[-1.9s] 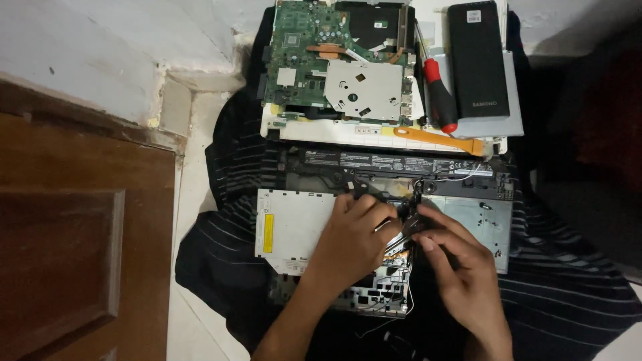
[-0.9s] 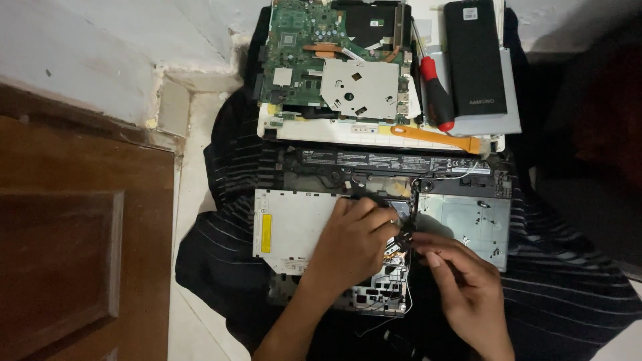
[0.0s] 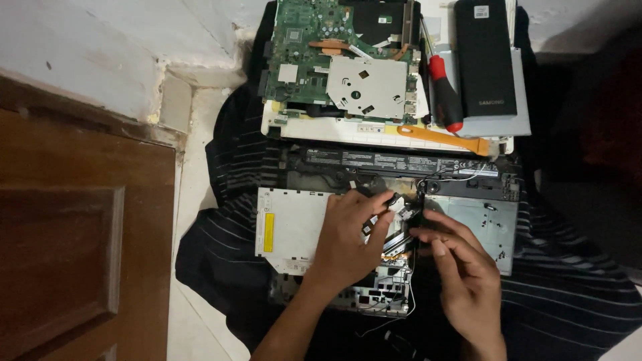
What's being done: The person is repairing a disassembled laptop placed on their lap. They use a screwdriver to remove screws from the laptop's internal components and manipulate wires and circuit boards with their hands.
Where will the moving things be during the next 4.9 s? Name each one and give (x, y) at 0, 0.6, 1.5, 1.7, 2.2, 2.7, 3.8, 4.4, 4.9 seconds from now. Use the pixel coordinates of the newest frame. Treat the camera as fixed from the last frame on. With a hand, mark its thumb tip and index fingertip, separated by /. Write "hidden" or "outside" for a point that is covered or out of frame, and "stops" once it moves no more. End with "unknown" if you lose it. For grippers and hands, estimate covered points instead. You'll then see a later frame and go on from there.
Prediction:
small black optical laser pickup assembly: (398, 209) (398, 209) (402, 207) (401, 208) (401, 208) (401, 209) (400, 208) (404, 224) (409, 242)
left hand: (390, 217)/(393, 193) (389, 215)/(393, 195) (388, 212)/(393, 198) (388, 213)/(392, 198) (388, 215)/(393, 201) (388, 216)/(393, 202) (388, 217)/(391, 200) (397, 229)/(395, 221) (390, 244)/(406, 249)
right hand: (437, 243)/(417, 240) (436, 244)/(418, 232) (435, 242)/(421, 228) (434, 240)/(420, 226) (431, 240)/(420, 226) (432, 243)/(420, 229) (427, 246)/(418, 231) (435, 245)/(427, 229) (439, 252)/(425, 242)

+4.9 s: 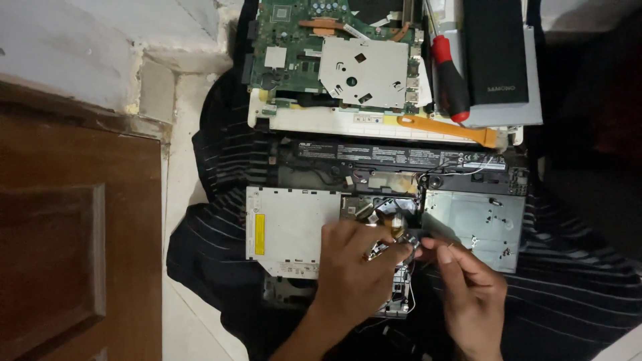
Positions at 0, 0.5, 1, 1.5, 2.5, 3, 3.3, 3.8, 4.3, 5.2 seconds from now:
small black optical laser pickup assembly: (409, 242) (403, 245) (402, 247) (401, 245) (400, 246) (400, 246) (401, 246) (399, 242) (401, 242) (396, 250)
thin metal guide rod: hidden (424, 268) hidden hidden (434, 246) (436, 243) (436, 242) (442, 243) (450, 246) (436, 270)
left hand: (389, 245)/(406, 250) (392, 259)/(390, 237) (391, 254)/(383, 230) (389, 255)/(385, 236) (387, 253)/(383, 235) (388, 254)/(383, 237) (387, 254)/(383, 237) (385, 251)/(379, 237) (387, 248)/(379, 237) (387, 254)/(376, 248)
right hand: (441, 251)/(426, 240) (440, 255)/(424, 242) (470, 248)/(451, 239) (462, 244)/(463, 229) (454, 237)/(453, 238) (458, 233)/(455, 234) (457, 232)/(456, 237) (461, 236)/(460, 241) (470, 238)/(462, 246) (450, 268)/(446, 254)

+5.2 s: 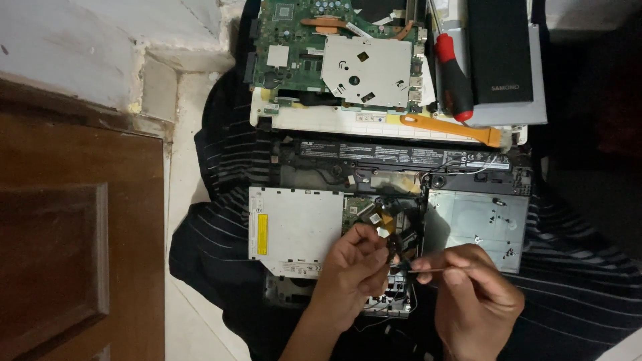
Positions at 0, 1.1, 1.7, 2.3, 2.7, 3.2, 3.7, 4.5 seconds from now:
small black optical laser pickup assembly: (396, 250) (400, 241) (400, 236) (400, 242) (401, 243) (418, 254) stops
thin metal guide rod: (436, 270) (442, 264) (444, 244) (449, 247) (444, 253) (438, 250) (440, 255) (436, 243)
left hand: (387, 253)/(377, 247) (390, 252)/(377, 243) (394, 248)/(386, 226) (394, 255)/(393, 224) (396, 259)/(394, 231) (409, 264)/(410, 234) (409, 269)/(399, 243) (410, 272)/(411, 261)
right hand: (450, 268)/(447, 254) (454, 271)/(460, 265) (458, 252)/(458, 247) (456, 247)/(451, 242) (453, 255)/(455, 254) (447, 256)/(440, 255) (443, 262)/(442, 257) (432, 269)/(429, 271)

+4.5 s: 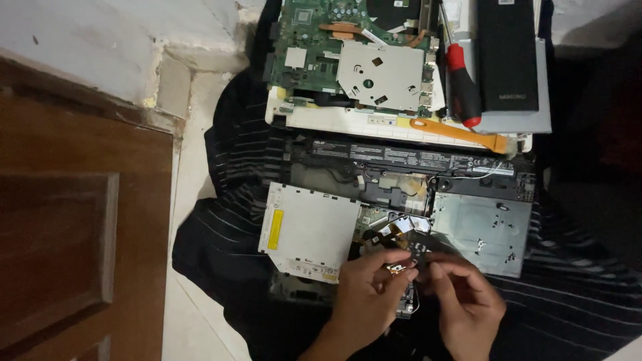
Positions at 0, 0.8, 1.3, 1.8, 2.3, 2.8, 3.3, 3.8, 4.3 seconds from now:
small black optical laser pickup assembly: (418, 251) (412, 237) (403, 226) (395, 232) (397, 237) (403, 234) (404, 233) (404, 235) (404, 210)
thin metal guide rod: (439, 244) (425, 234) (414, 227) hidden hidden hidden hidden (424, 255) hidden
silver optical drive with yellow label: (326, 235) (319, 230) (308, 232) (299, 233) (303, 234) (305, 232) (308, 231) stops
left hand: (414, 271)/(415, 261) (372, 281)/(373, 204) (374, 270)/(368, 195) (378, 271)/(363, 193) stops
right hand: (435, 269)/(432, 271) (411, 270)/(404, 239) (414, 255)/(413, 242) (395, 246)/(408, 236) (411, 241)/(420, 216) (401, 251)/(420, 214) (411, 251)/(420, 225) (420, 237)/(415, 228) (414, 226)/(416, 214)

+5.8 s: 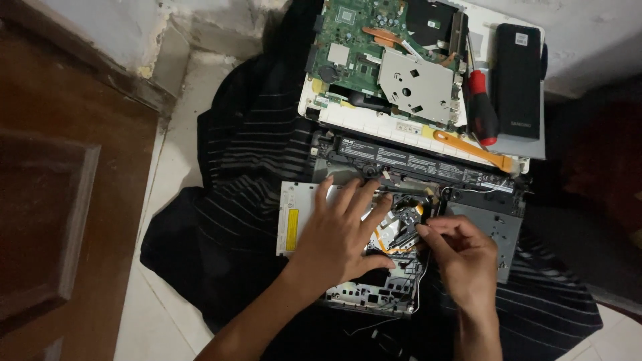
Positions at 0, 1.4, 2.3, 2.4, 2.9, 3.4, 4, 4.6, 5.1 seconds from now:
small black optical laser pickup assembly: (422, 211) (402, 189) (367, 177) (372, 176) stops
thin metal guide rod: hidden (394, 184) (359, 162) stops
left hand: (397, 267)/(387, 196) (383, 193)/(386, 184) (367, 177)/(355, 153) (373, 185)/(361, 157) (396, 353)/(392, 351) (355, 325)/(356, 306) (362, 330)/(364, 315) (372, 339)/(375, 319) (373, 336)/(375, 318)
right hand: (421, 232)/(426, 225) (429, 190)/(428, 173) (443, 349)/(434, 330) (418, 357)/(409, 340) (395, 330)/(395, 315) (381, 358)/(386, 346) (382, 360)/(385, 342) (383, 356)/(388, 343) (381, 355)/(384, 335)

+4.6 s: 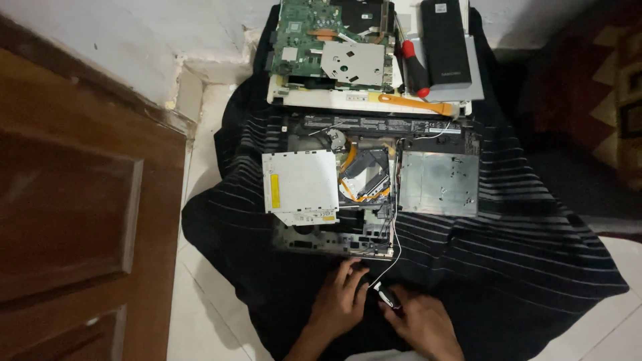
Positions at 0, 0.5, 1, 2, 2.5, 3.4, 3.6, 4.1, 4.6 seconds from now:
black and silver precision screwdriver: (388, 299) (387, 299) (397, 300) (532, 260) (526, 235) (503, 232) (505, 228) (506, 223) (505, 218)
left hand: (366, 287)/(368, 272) (366, 284)/(369, 271) (354, 280)/(370, 270) (366, 268)/(368, 254) (365, 271)/(371, 256) (368, 267)/(370, 256) (367, 268)/(364, 260) (370, 268)/(370, 261) (375, 269)/(374, 266)
right hand: (382, 306)/(389, 298) (380, 306)/(385, 292) (388, 307)/(390, 292) (525, 263)/(517, 250) (515, 233)/(523, 226) (491, 233)/(503, 222) (488, 227)/(498, 216) (487, 222)/(499, 210) (484, 220)/(497, 206)

